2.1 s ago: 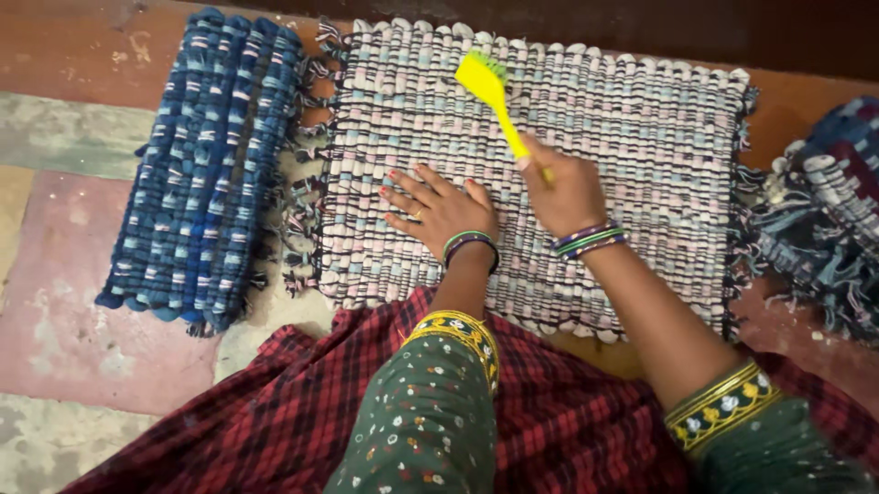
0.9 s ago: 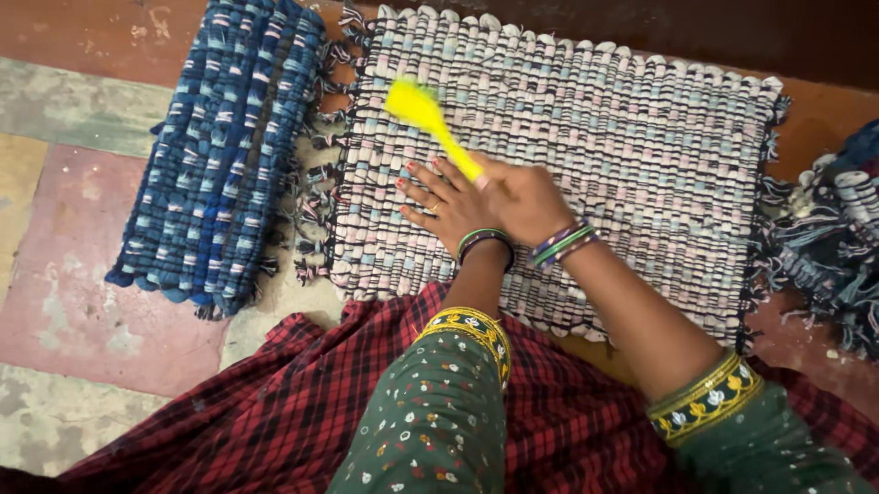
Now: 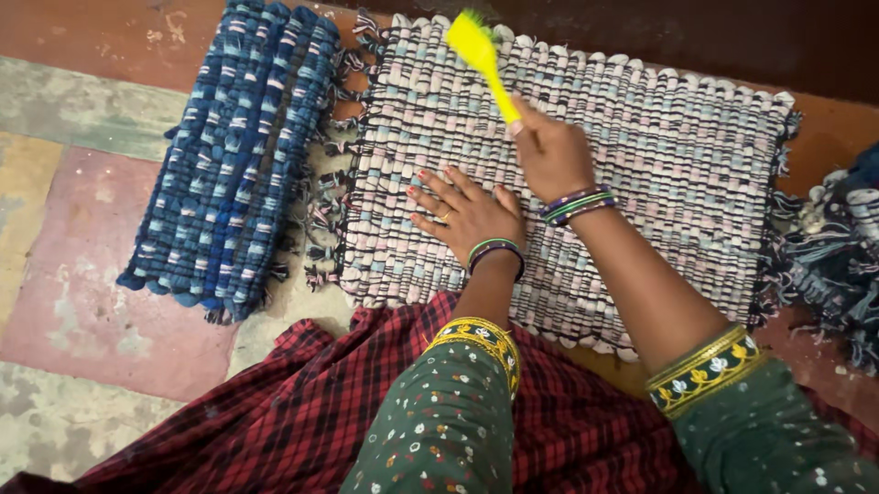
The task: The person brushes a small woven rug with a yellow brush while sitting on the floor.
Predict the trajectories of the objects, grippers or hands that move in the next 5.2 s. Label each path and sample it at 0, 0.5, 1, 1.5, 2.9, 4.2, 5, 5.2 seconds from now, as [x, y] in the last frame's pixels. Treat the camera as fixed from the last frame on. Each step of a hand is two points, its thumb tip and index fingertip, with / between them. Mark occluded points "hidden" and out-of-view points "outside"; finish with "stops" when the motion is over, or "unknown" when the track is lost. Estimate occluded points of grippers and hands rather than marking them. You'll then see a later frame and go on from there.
yellow brush: [490, 71] [464, 72] [445, 71] [435, 89] [555, 176] [568, 154] [480, 240] [513, 207]
left hand: [497, 188]/[442, 168] [496, 193]/[443, 170] [496, 191]/[443, 169] [494, 193]/[441, 169] [486, 183]/[431, 163] [484, 184]/[428, 162] [410, 197]/[398, 158] [407, 196]/[398, 158]
right hand: [511, 127]/[508, 102] [489, 128]/[483, 103] [480, 133]/[471, 108] [476, 155]/[465, 132] [584, 232]/[585, 197] [598, 209]/[595, 184] [519, 284]/[510, 258] [552, 253]/[545, 229]

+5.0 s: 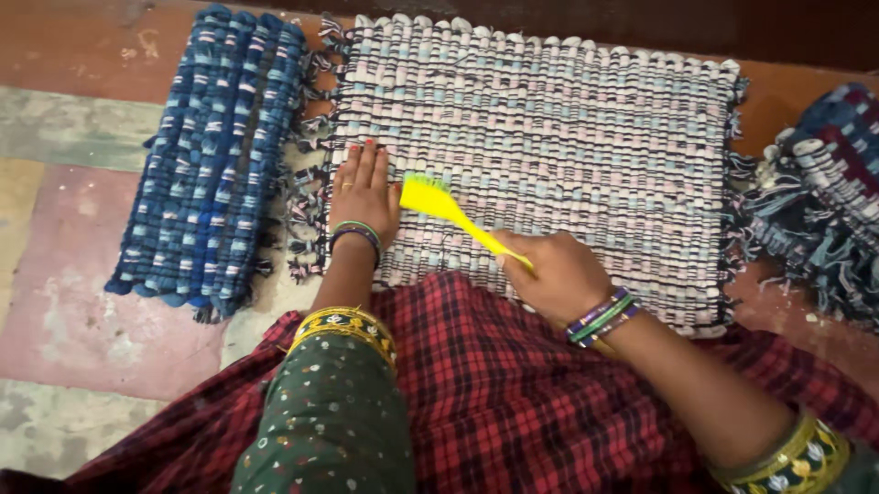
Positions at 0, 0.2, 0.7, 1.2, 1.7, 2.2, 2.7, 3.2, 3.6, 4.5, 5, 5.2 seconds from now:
yellow brush: [460, 220] [491, 184] [476, 178] [451, 173] [427, 186] [419, 187] [420, 178] [418, 208] [389, 271] [401, 252] [414, 246] [458, 189]
left hand: [394, 185]/[379, 147] [391, 184]/[379, 147] [363, 153]/[369, 141] [297, 124]/[354, 124] [304, 120]/[362, 120] [312, 116]/[368, 125] [325, 108]/[372, 126] [324, 104]/[367, 123] [327, 110]/[368, 126] [327, 111]/[370, 126] [327, 110]/[371, 123] [334, 114]/[373, 124]
right hand: [503, 260]/[493, 235] [533, 226]/[525, 203] [518, 222]/[509, 198] [496, 221]/[485, 201] [481, 220]/[464, 202] [475, 222]/[463, 205] [472, 215]/[458, 199] [473, 230]/[458, 214] [448, 277]/[430, 269] [461, 271]/[441, 254] [470, 269]/[452, 249] [509, 227]/[495, 204]

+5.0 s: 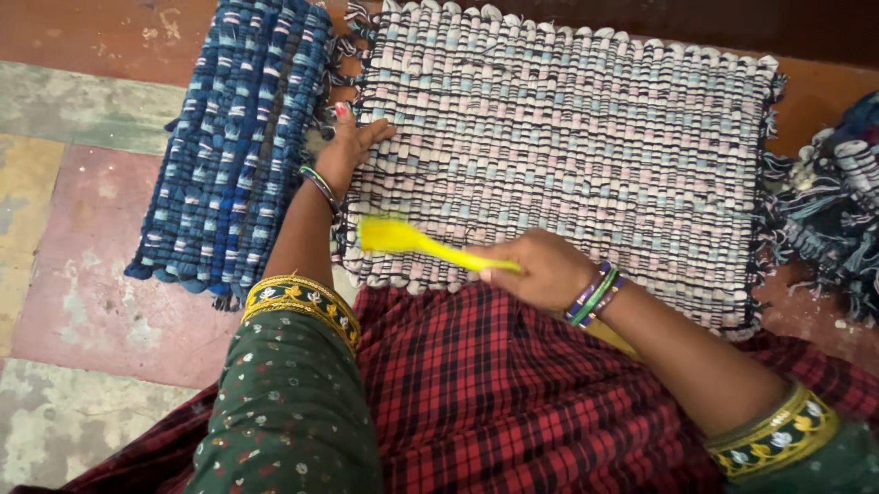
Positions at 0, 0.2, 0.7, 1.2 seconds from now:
yellow brush: [431, 247] [478, 189] [478, 164] [425, 161]
left hand: [345, 107]/[388, 121] [352, 112]/[390, 122] [309, 121]/[356, 116] [281, 122]/[330, 114]
right hand: [488, 271]/[469, 250] [530, 229]/[514, 205] [522, 217]/[514, 191] [487, 212]/[469, 184]

